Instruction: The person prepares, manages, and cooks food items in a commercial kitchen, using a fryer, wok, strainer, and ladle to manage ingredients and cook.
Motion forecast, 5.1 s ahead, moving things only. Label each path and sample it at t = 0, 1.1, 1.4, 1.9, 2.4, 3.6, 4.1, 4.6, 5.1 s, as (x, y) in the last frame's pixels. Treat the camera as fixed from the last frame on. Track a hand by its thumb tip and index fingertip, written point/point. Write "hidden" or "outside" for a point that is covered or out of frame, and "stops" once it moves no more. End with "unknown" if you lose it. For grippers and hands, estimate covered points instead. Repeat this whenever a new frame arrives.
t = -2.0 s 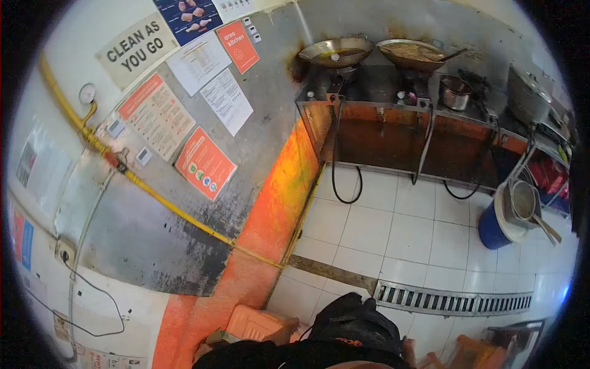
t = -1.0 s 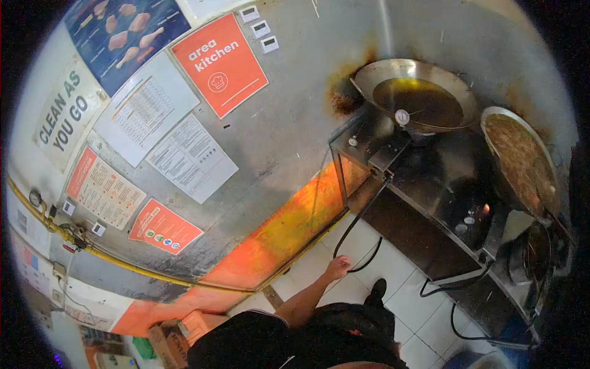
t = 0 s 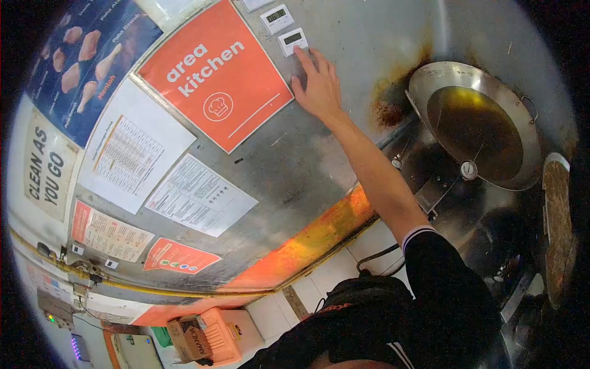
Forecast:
left hand: (312, 311)/(313, 312) (310, 304)/(310, 306) (307, 299)/(308, 301) (308, 299)/(310, 301) (308, 299)/(310, 302) (309, 297)/(311, 300) (319, 291)/(320, 295) (364, 275)/(363, 277) (388, 321)/(395, 307)
right hand: (299, 78)/(300, 49) (300, 77)/(300, 49) (301, 79)/(301, 49) (303, 79)/(300, 48) (301, 82)/(301, 49) (301, 85)/(296, 53) (375, 278)/(377, 273) (410, 303)/(416, 300) outside/(466, 357)

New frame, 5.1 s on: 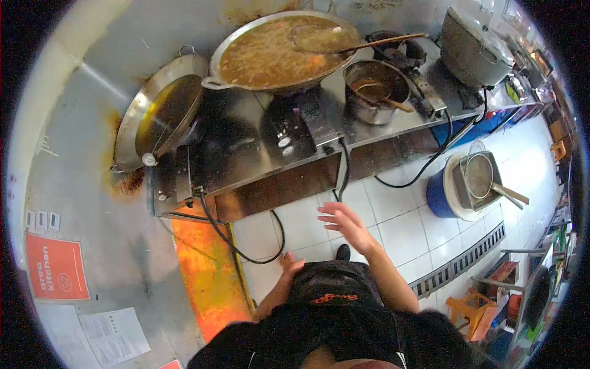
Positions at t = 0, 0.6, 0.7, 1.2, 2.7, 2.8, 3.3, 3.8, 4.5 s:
left hand: (301, 260)/(289, 250) (316, 229)/(314, 229) (325, 223)/(321, 225) (354, 199)/(351, 199) (367, 214)/(362, 216) (375, 206)/(369, 208) (405, 215)/(402, 215) (377, 242)/(370, 244) (462, 307)/(471, 296)
right hand: (335, 215)/(325, 208) (390, 303)/(387, 310) (391, 294)/(385, 302) (409, 268)/(403, 280) (438, 241)/(436, 246) (436, 250)/(434, 258) (406, 322)/(397, 328) (406, 344)/(402, 340) (469, 351)/(465, 348)

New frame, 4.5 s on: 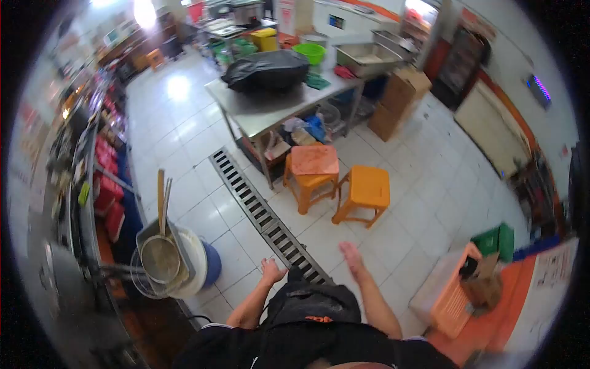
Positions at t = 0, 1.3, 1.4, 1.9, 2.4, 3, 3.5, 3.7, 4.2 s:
steel tray of flour: (367, 58) (367, 58) (367, 58) (367, 58) (366, 57) (374, 55) (382, 51) stops
left hand: (288, 269)/(274, 254) (378, 187)/(376, 193) (391, 169)/(387, 170) (396, 76)/(392, 79) (372, 62)/(366, 69) (367, 53)/(363, 54) (370, 44)/(366, 46) (370, 45)/(364, 47) (397, 101)/(393, 108)
right hand: (342, 245)/(341, 242) (455, 225)/(454, 225) (447, 234)/(446, 236) (452, 190)/(453, 190) (440, 98)/(439, 99) (410, 60)/(409, 62) (404, 64)/(406, 66) (405, 61)/(405, 63) (416, 89)/(415, 93)

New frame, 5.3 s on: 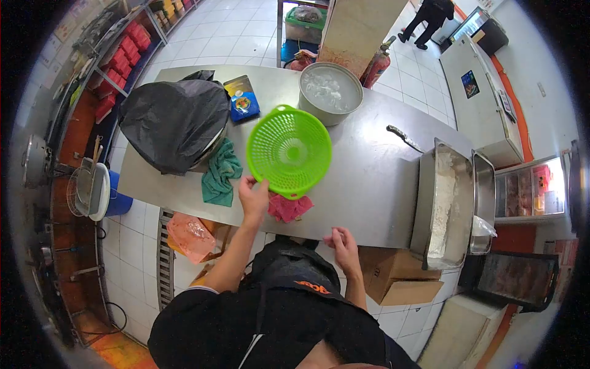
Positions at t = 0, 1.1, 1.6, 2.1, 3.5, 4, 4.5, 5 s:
green plastic colander: (289, 152) (392, 176) (362, 85) (330, 93) (331, 92) (341, 71) (347, 73) (336, 83)
left hand: (264, 180)/(257, 179) (322, 108)/(320, 115) (322, 119)/(320, 126) (292, 103)/(290, 103) (293, 84)/(293, 82) (276, 97)/(277, 94) (287, 117)/(287, 115) (306, 117)/(303, 117)
right hand: (336, 231)/(332, 230) (399, 204)/(394, 205) (389, 107)/(384, 111) (360, 99)/(366, 101) (361, 90)/(363, 94) (373, 78)/(373, 81) (375, 83)/(372, 90) (367, 87)/(367, 90)

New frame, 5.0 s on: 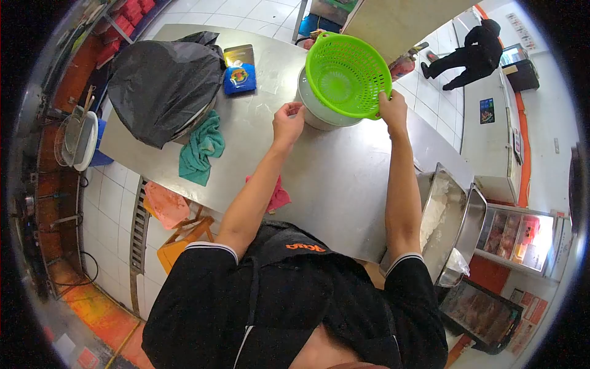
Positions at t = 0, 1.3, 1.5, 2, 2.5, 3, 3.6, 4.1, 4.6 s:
green plastic colander: (348, 77) (338, 85) (337, 85) (347, 76) (364, 62) (373, 56) (373, 54) (360, 64) (361, 62)
left hand: (303, 108)/(300, 106) (294, 115)/(294, 111) (295, 115)/(295, 112) (282, 124)/(283, 120) (274, 133)/(276, 129) (272, 133)/(274, 130) unknown
right hand: (381, 92)/(381, 95) (370, 93)/(373, 95) (370, 94)/(372, 95) (384, 87)/(385, 89) (389, 93)/(387, 96) (395, 88)/(389, 87) (388, 87)/(382, 88) (388, 92)/(386, 95) (385, 96)/(387, 99)

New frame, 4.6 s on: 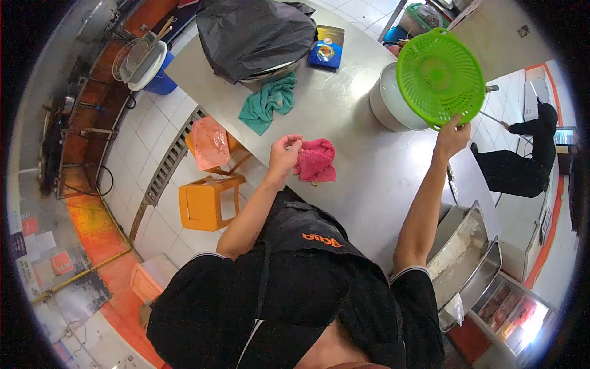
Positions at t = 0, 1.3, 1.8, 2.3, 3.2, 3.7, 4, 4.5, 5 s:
green plastic colander: (440, 78) (328, 97) (328, 97) (328, 97) hidden hidden hidden hidden hidden
round metal pot of water: (397, 100) (410, 95) (420, 104) (438, 196) outside outside outside outside outside
left hand: (300, 141)/(301, 137) (396, 57)/(389, 56) (405, 66)/(399, 65) (446, 131)/(437, 126) outside outside outside outside outside
right hand: (453, 113)/(454, 117) (429, 129)/(418, 138) (434, 134)/(426, 139) (439, 241)/(425, 242) outside outside outside outside outside

